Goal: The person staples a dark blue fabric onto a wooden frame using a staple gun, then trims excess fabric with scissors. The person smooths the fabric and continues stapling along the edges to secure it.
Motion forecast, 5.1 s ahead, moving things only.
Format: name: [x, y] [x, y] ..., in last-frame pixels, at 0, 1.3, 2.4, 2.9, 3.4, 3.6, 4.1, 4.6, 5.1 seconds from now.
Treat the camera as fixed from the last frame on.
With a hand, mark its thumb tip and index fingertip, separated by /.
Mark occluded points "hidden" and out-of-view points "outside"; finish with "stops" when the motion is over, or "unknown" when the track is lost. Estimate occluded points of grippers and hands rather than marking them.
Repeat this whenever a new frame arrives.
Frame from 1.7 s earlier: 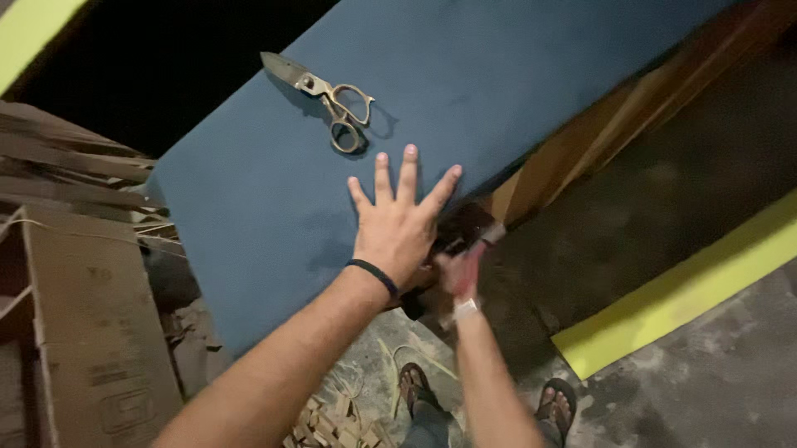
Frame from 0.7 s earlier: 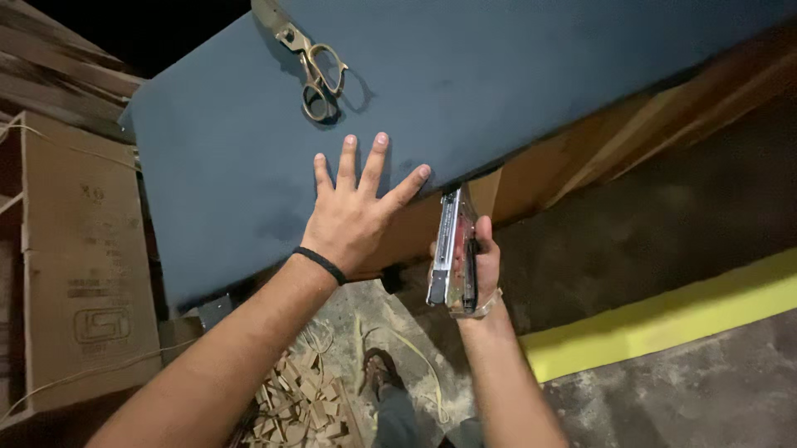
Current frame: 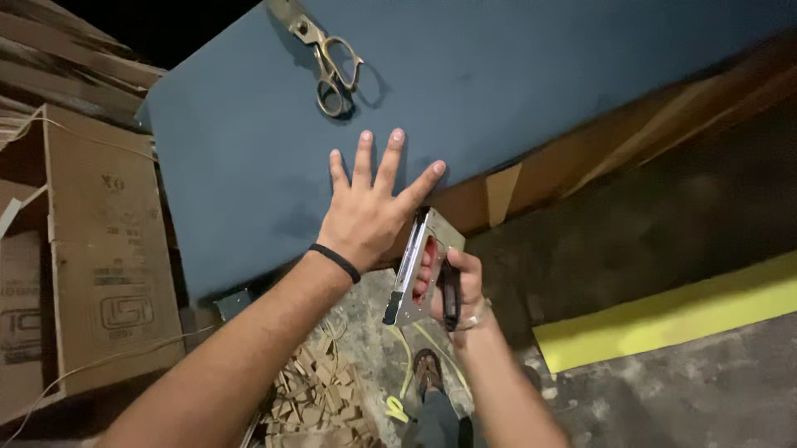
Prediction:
metal staple gun: [426, 268] [384, 289] [359, 299] [361, 298] [357, 300] [351, 302] [341, 299] [338, 300] [341, 310]
left hand: [410, 211]/[441, 167] [351, 229]/[370, 186] [326, 248]/[335, 197] [321, 245]/[335, 198] [319, 243]/[332, 194] [301, 264]/[320, 211] [301, 258]/[315, 214] [301, 253]/[314, 213] [308, 263]/[314, 217]
right hand: [458, 254]/[430, 257] [403, 257]/[392, 280] [382, 272]/[357, 284] [379, 269]/[362, 284] [365, 265]/[364, 294] [363, 294]/[343, 291] [365, 288]/[336, 292] [358, 284]/[335, 293] [347, 279]/[345, 305]

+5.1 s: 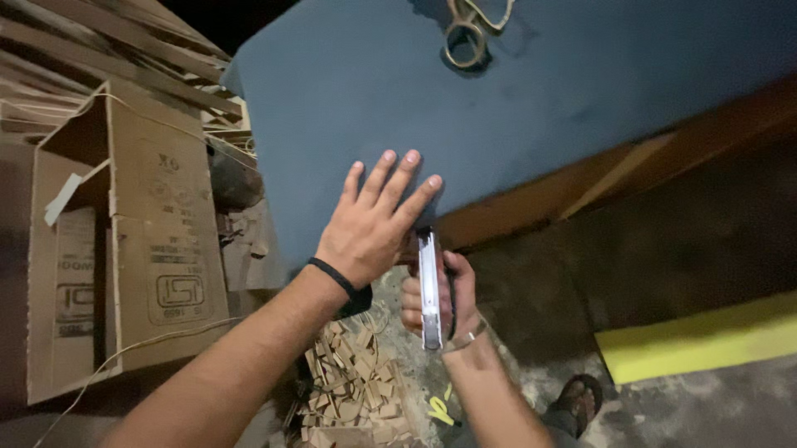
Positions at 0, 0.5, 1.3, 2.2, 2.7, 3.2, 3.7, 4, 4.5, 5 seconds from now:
metal staple gun: [433, 289] [518, 218] [364, 87] stops
large brass-handled scissors: [470, 27] [470, 27] outside [311, 104] [311, 179] [331, 169] [325, 165] [308, 161] [279, 200] [266, 205]
dark blue fabric: [467, 106] [467, 106] [467, 106] [510, 135] [469, 182] [475, 179] [475, 175] [474, 174] [432, 144] [438, 126]
left hand: [414, 231]/[435, 176] [397, 230]/[427, 170] [249, 77]/[263, 89] [290, 76]/[298, 66] [291, 85]/[296, 77] [288, 85]/[295, 83] [290, 86]/[290, 87] [286, 90]/[289, 92] [226, 79]/[234, 45] [218, 64]/[224, 48]
right hand: [449, 253]/[446, 282] [525, 244]/[489, 215] [457, 16]/outside [207, 86]/[221, 103] [251, 164]/[256, 177] [273, 149]/[279, 159] [265, 145]/[272, 155] [246, 141]/[253, 148] [206, 195]/[211, 210] [191, 200]/[205, 214]

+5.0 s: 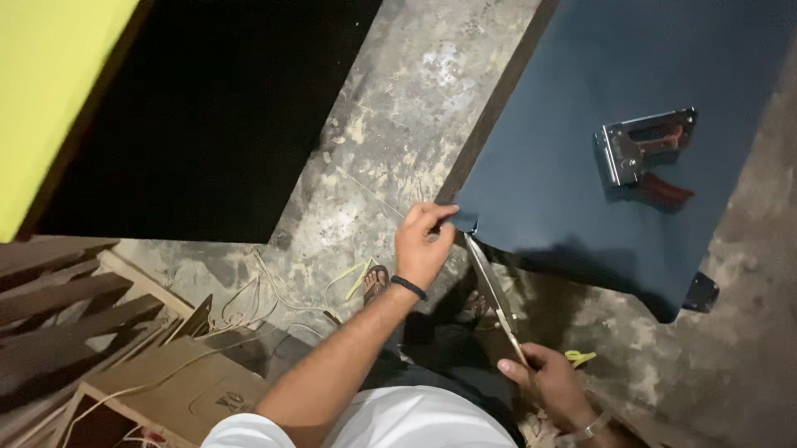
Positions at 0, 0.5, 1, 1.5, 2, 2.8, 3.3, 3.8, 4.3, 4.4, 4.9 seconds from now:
large brass-handled scissors: [501, 314] [498, 294] [499, 290] [494, 301] [491, 288] [482, 297] [477, 318] [425, 321] [431, 338] [445, 338] [507, 325]
dark blue fabric: [616, 149] [620, 145] [616, 156] [612, 159] [611, 163] [607, 162] [606, 165] [603, 190] [592, 180] [596, 180] [601, 171]
left hand: [448, 224]/[451, 206] [442, 221]/[441, 209] [442, 227]/[444, 221] [442, 224]/[441, 216] [443, 229]/[445, 220] [437, 230]/[440, 221] [435, 223]/[435, 207] [438, 225]/[453, 223] [440, 234]/[464, 205] [443, 244]/[467, 214] [460, 191]/[467, 184]
right hand: [501, 360]/[503, 363] [494, 337]/[509, 337] [487, 316]/[500, 321] [479, 337]/[502, 343] [469, 317]/[493, 324] [458, 320]/[481, 331] [460, 355]/[480, 359] [384, 347]/[399, 361] [394, 361]/[389, 372] [407, 362]/[401, 377] [479, 361]/[480, 375]

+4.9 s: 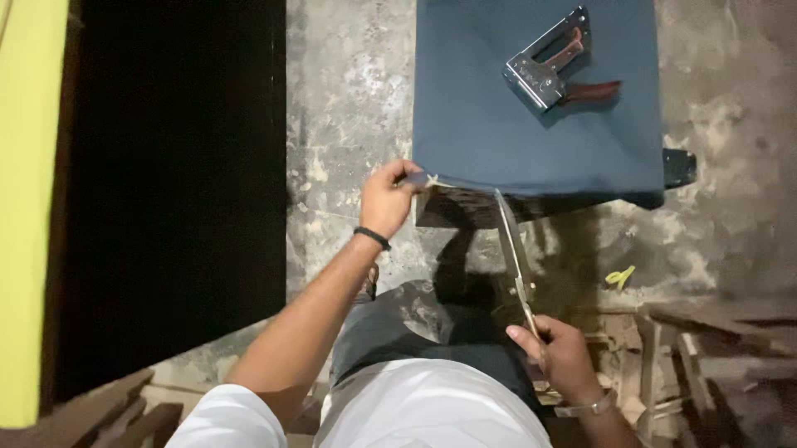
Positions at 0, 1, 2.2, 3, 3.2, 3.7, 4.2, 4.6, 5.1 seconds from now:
large brass-handled scissors: [522, 284] [473, 313] [497, 284] [494, 276] [492, 275] [496, 287] [507, 240] [517, 207] [517, 206]
dark blue fabric: [538, 102] [533, 112] [537, 117] [536, 109] [534, 111] [542, 108] [534, 103] [528, 94] [520, 94]
left hand: [416, 183]/[419, 174] [421, 213]/[414, 211] [442, 214]/[445, 218] [438, 216]/[443, 220] [437, 224]/[437, 222] [422, 191]/[417, 191] [409, 192]/[410, 179] [398, 169]/[406, 160] [394, 169]/[397, 158]
right hand: [511, 330]/[519, 343] [470, 359]/[482, 365] [506, 328]/[518, 333] [498, 314]/[517, 326] [498, 317]/[516, 329] [508, 327]/[524, 340] [530, 278]/[548, 279] [537, 232]/[579, 239] [544, 220]/[590, 229]

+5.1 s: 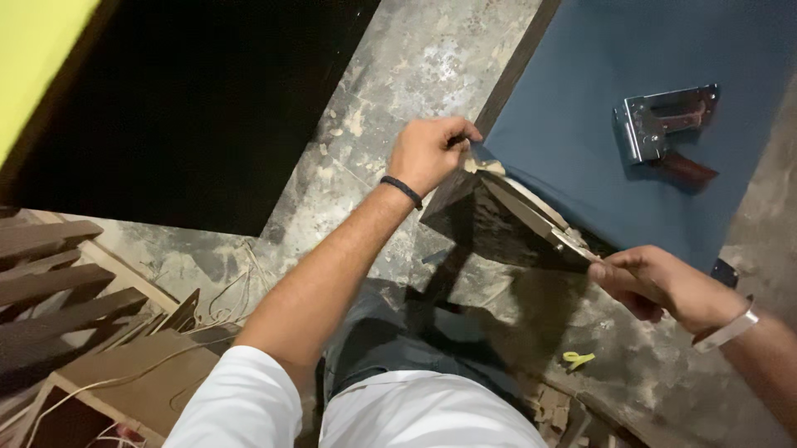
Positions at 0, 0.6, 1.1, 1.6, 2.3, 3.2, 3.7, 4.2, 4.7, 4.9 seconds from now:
large brass-handled scissors: [563, 239] [551, 231] [535, 248] [524, 272] [550, 250] [564, 252] [570, 249] [575, 246] [572, 232] [570, 232]
dark blue fabric: [635, 131] [635, 127] [632, 120] [636, 117] [639, 114] [628, 103] [635, 97] [638, 92] [633, 95] [628, 97]
left hand: [465, 143]/[474, 134] [459, 154]/[466, 142] [460, 152]/[471, 142] [474, 131]/[466, 133] [472, 154]/[463, 139] [469, 157]/[469, 141] [484, 132]/[468, 143] [478, 134]/[468, 152] stops
right hand: [583, 265]/[625, 294] [561, 267]/[610, 292] [533, 296]/[563, 310] [524, 315]/[541, 331] [560, 284]/[585, 309] [574, 293]/[590, 304] [589, 285]/[626, 310] [585, 281]/[623, 308] [587, 270]/[619, 291] [580, 278]/[611, 294]

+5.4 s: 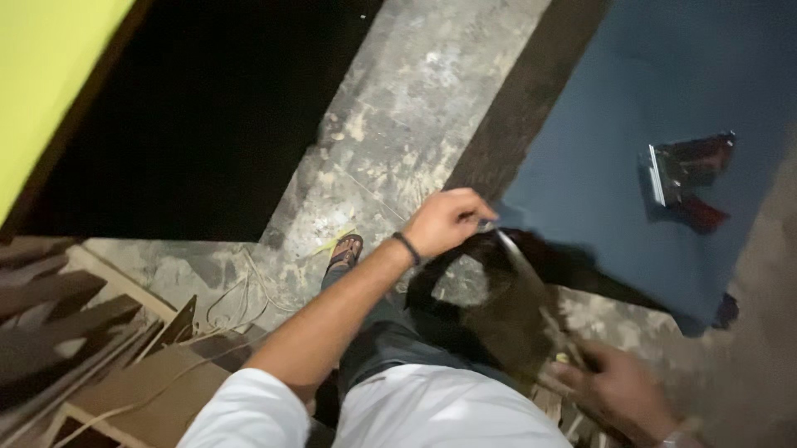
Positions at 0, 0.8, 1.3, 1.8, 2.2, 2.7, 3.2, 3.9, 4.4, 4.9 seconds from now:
large brass-handled scissors: [554, 324] [455, 340] [452, 329] [436, 361] [433, 342] [439, 317] [443, 303] [453, 290] [457, 288] [463, 279]
dark blue fabric: [660, 156] [635, 190] [631, 194] [639, 199] [629, 214] [630, 210] [634, 206] [643, 206] [646, 205] [647, 200]
left hand: [470, 218]/[487, 214] [482, 234]/[501, 226] [477, 244]/[490, 245] [474, 264]/[489, 249] [465, 261]/[471, 251] [469, 256]/[471, 252] [469, 257]/[468, 255] [464, 246]/[463, 242] stops
right hand: [549, 368]/[568, 370] [414, 365]/[418, 371] [409, 358]/[426, 375] [457, 411]/[414, 423] [455, 384]/[418, 399] [464, 362]/[424, 374] [457, 345]/[423, 355] [464, 328]/[433, 343] [469, 321]/[436, 335] [483, 313]/[443, 327]

